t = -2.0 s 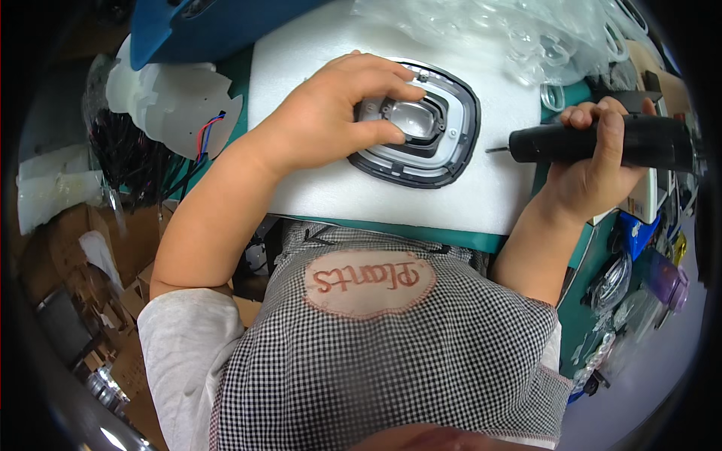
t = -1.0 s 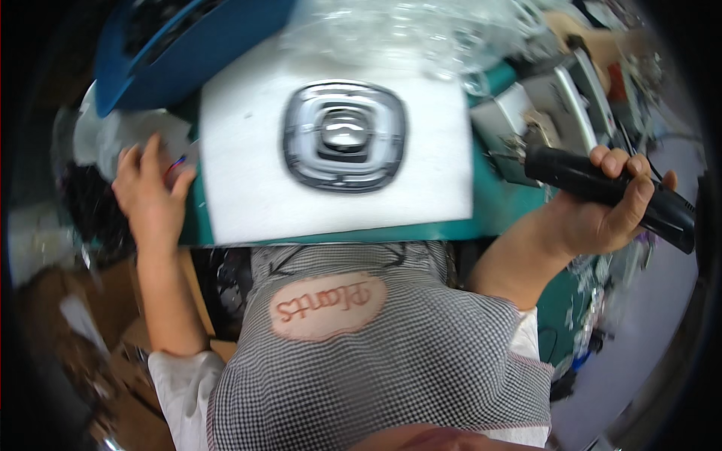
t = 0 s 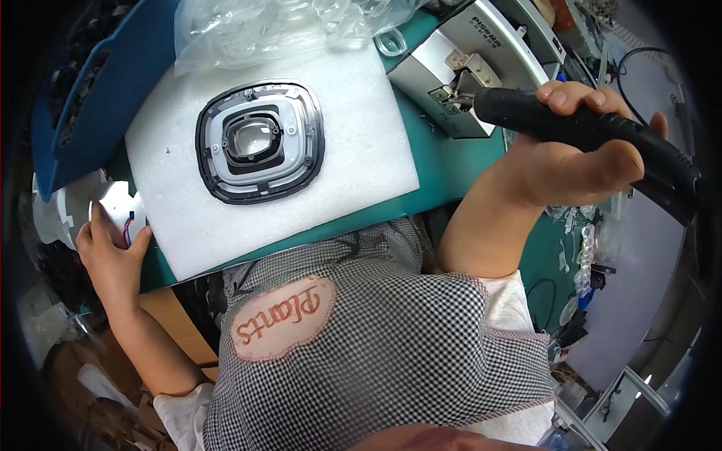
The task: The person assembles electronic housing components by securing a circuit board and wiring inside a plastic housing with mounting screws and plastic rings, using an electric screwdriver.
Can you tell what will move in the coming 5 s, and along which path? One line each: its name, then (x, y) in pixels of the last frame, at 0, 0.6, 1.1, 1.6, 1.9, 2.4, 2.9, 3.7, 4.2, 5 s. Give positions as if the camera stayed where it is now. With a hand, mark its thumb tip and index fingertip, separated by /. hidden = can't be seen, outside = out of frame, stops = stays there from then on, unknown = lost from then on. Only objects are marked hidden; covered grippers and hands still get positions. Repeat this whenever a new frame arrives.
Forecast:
black electric screwdriver: (587, 131) (584, 124) (508, 121) (444, 90) (416, 72) (418, 64) (450, 72) (430, 72) (472, 90) (518, 151)
silver circuit board with red and blue wires: (117, 211) (117, 212) (183, 200) (249, 151) (249, 145) (256, 142) (265, 145) (247, 144) (243, 144) (231, 139)
left hand: (135, 233)/(93, 203) (128, 235)/(92, 207) (200, 273)/(158, 165) (250, 194)/(259, 94) (247, 194)/(260, 95) (249, 196)/(260, 94) (252, 200)/(267, 97) (225, 203)/(233, 93) (225, 208)/(234, 98) (290, 199)/(292, 175)
right hand: (638, 177)/(660, 119) (636, 168)/(657, 106) (647, 256)/(649, 104) (651, 206)/(574, 0) (617, 220)/outside (610, 200)/outside (617, 218)/outside (624, 208)/outside (654, 245)/(616, 30) (677, 276)/(672, 92)

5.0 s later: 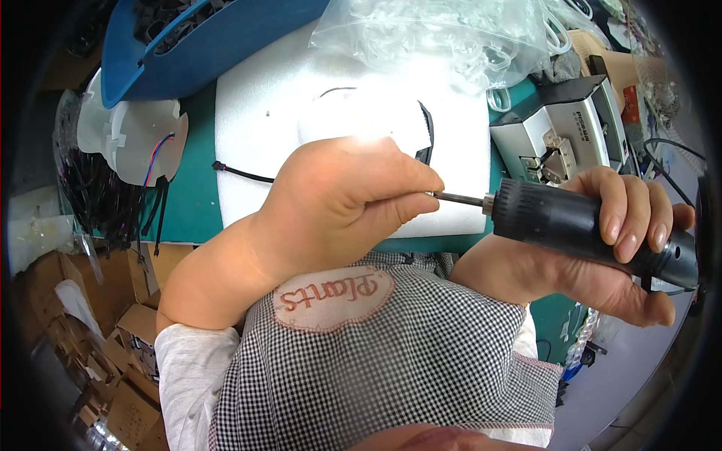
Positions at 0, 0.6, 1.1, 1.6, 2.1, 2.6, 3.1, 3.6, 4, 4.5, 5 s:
black electric screwdriver: (587, 225) (580, 231) (575, 227) (584, 222) (563, 196) (544, 166) (532, 156) (551, 155) (539, 152) (539, 153) (532, 147)
silver circuit board with red and blue wires: (363, 122) (363, 122) (363, 122) (374, 128) (377, 147) (383, 144) stops
left hand: (424, 202)/(434, 185) (416, 208)/(432, 195) (394, 211)/(429, 171) (355, 183)/(366, 79) (350, 194)/(385, 101) (359, 192)/(396, 107) (363, 191)/(401, 108) stops
right hand: (660, 325)/(684, 216) (654, 317)/(673, 223) (656, 310)/(668, 211) (652, 323)/(658, 239) (642, 316)/(641, 205) (628, 302)/(652, 128) (560, 327)/(631, 51) (646, 282)/(657, 99) (627, 280)/(643, 121) (625, 285)/(646, 116) (632, 301)/(629, 106)

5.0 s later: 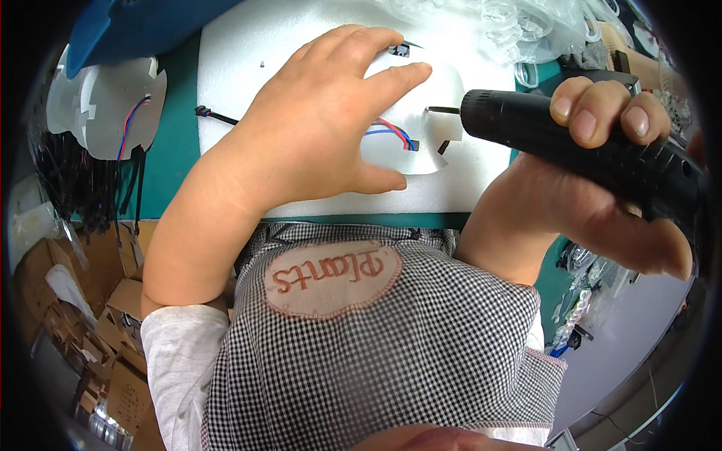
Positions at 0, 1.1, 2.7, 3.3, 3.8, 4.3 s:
black electric screwdriver: (584, 141) (620, 156) (635, 240) (633, 236) (620, 239) (590, 198)
left hand: (373, 155)/(427, 69) (377, 156)/(428, 72) (465, 196)/(463, 177) (464, 151)/(459, 182) (460, 179)/(446, 204) (358, 175)/(375, 27)

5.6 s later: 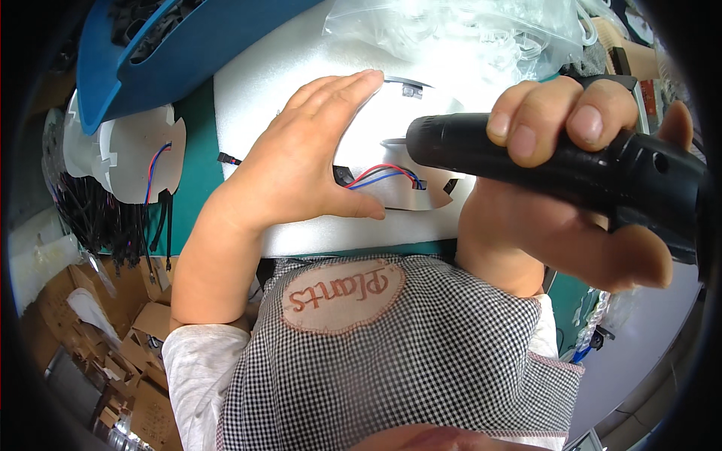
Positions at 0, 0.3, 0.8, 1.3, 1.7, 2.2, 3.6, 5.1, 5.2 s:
black electric screwdriver: (558, 163) (568, 223) (522, 231) (605, 172) (634, 216) (596, 143) (570, 136) (567, 128) (568, 129)
black and white plastic lamp housing: (393, 144) (393, 144) (393, 144) (393, 144) (326, 150) (210, 304) hidden hidden hidden
silver circuit board with red and blue wires: (393, 144) (393, 144) (393, 144) (393, 144) (329, 153) (200, 295) hidden hidden hidden
left hand: (367, 200)/(382, 77) (373, 195)/(377, 78) (376, 196)/(375, 76) (372, 195)/(374, 75) (313, 222)/(258, 81) (199, 325)/(179, 290) unknown

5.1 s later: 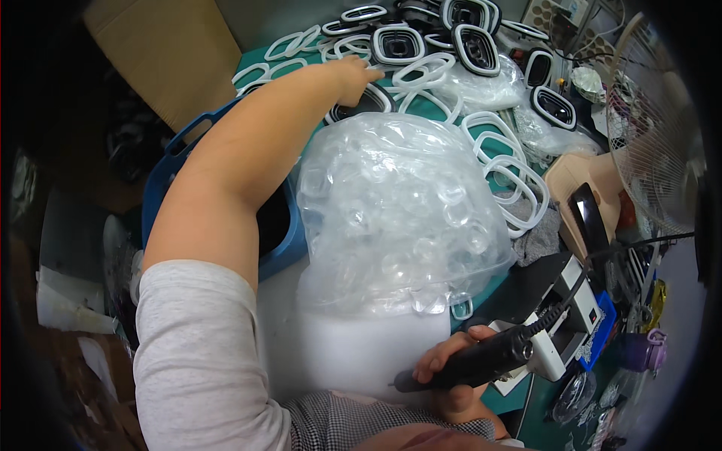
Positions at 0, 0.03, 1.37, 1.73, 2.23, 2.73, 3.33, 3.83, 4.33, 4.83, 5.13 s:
black electric screwdriver: (474, 364) (474, 364) (472, 358) (469, 355) (470, 359) (472, 358) (471, 362) (471, 360) (476, 362) (492, 371) (494, 373)
black and white plastic lamp housing: (363, 101) (363, 101) (332, 368) (334, 368) (339, 363) (239, 373) (271, 381) (353, 371) (353, 358) (348, 365) (348, 365)
left hand: (356, 96)/(381, 66) (355, 101)/(383, 73) (312, 410)/(307, 399) (317, 394)/(317, 373) (308, 379)/(309, 375) (228, 366)/(234, 366) (253, 383)/(255, 373) (328, 373)/(341, 366) (338, 385)/(334, 366) (413, 312)/(418, 294) (421, 294)/(432, 267)
right hand: (459, 394)/(474, 322) (460, 394)/(473, 322) (497, 374)/(501, 302) (495, 367)/(497, 300) (494, 372)/(498, 304) (501, 373)/(502, 302) (511, 387)/(507, 305) (499, 376)/(500, 301) (505, 381)/(508, 303) (516, 401)/(534, 310) (506, 397)/(526, 314)

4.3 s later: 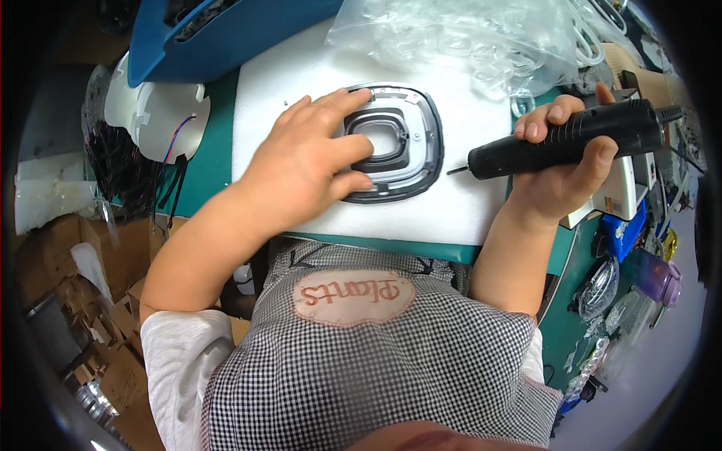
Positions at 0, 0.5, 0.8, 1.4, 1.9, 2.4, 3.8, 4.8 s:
black electric screwdriver: (564, 141) (587, 154) (594, 152) (585, 149) (571, 147) (569, 151) (561, 145) (567, 141)
clear plastic lens: hidden hidden (486, 74) (451, 63) (370, 127) (383, 139) (376, 138) (376, 138)
left hand: (358, 181)/(358, 146) (477, 73)/(484, 54) (477, 75)/(490, 51) (458, 58)/(449, 43) (370, 127)/(357, 89) (380, 127)/(369, 123) (294, 81)/(287, 29) (267, 2)/outside
right hand: (617, 153)/(593, 82) (635, 184)/(619, 102) (624, 175)/(614, 97) (617, 163)/(610, 93) (620, 158)/(604, 88) (621, 160)/(605, 89) (608, 154)/(600, 91) (608, 150)/(597, 87)

